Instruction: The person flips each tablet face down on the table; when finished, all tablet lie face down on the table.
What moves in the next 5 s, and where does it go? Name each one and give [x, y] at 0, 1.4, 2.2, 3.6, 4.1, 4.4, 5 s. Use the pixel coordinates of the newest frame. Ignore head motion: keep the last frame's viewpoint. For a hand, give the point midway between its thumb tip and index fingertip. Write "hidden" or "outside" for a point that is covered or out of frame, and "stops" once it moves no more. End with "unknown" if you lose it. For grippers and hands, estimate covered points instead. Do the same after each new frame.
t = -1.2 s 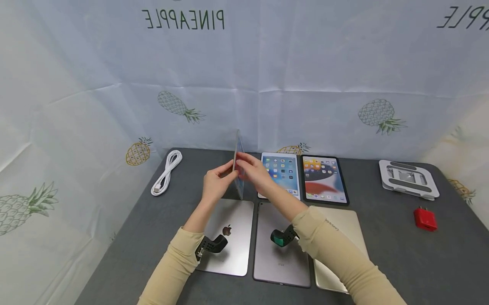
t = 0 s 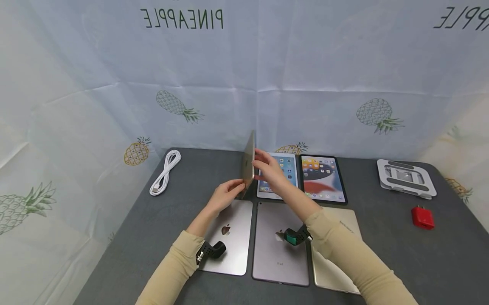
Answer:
gold tablet: [248, 165] [243, 169] [237, 172] stops
left hand: [243, 184] [229, 186] [221, 184] [237, 179] [257, 184] stops
right hand: [253, 155] [259, 171] [254, 177] [266, 171] [294, 173] [299, 179] [297, 185]

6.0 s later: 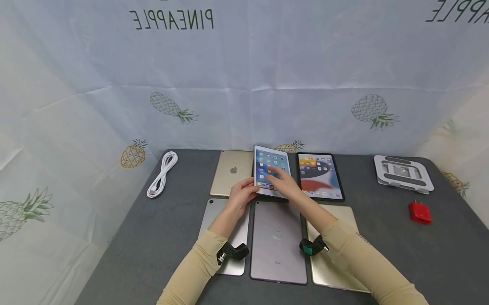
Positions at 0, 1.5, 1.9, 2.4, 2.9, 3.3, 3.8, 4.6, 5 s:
gold tablet with white bezel: [273, 171] [269, 166] [270, 166] [274, 165] [278, 164] [281, 165] [284, 166] [281, 170] [278, 173]
left hand: [258, 184] [265, 168] [268, 170] [272, 177] [277, 184] [278, 187] [278, 190] [270, 188] [267, 188]
right hand: [268, 172] [266, 154] [269, 154] [275, 154] [284, 152] [291, 153] [297, 154] [301, 167] [299, 173]

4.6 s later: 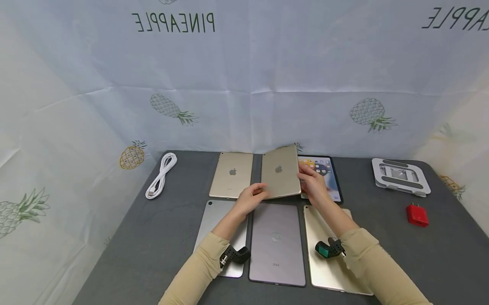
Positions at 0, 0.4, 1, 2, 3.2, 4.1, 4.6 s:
left hand: [269, 190] [266, 190] [266, 191] [268, 196] [304, 194] [308, 192] [307, 191]
right hand: [299, 169] [298, 175] [293, 180] [288, 183] [334, 186] [341, 192] [341, 192]

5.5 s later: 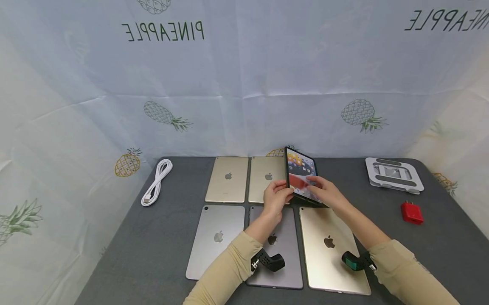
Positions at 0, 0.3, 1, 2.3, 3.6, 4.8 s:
dark gray tablet with black bezel: [303, 176] [304, 175] [302, 171] [312, 171] [321, 172] [315, 179]
left hand: [292, 187] [294, 184] [301, 175] [314, 193] [314, 202] [309, 201]
right hand: [309, 183] [297, 170] [299, 160] [320, 156] [339, 162] [341, 178]

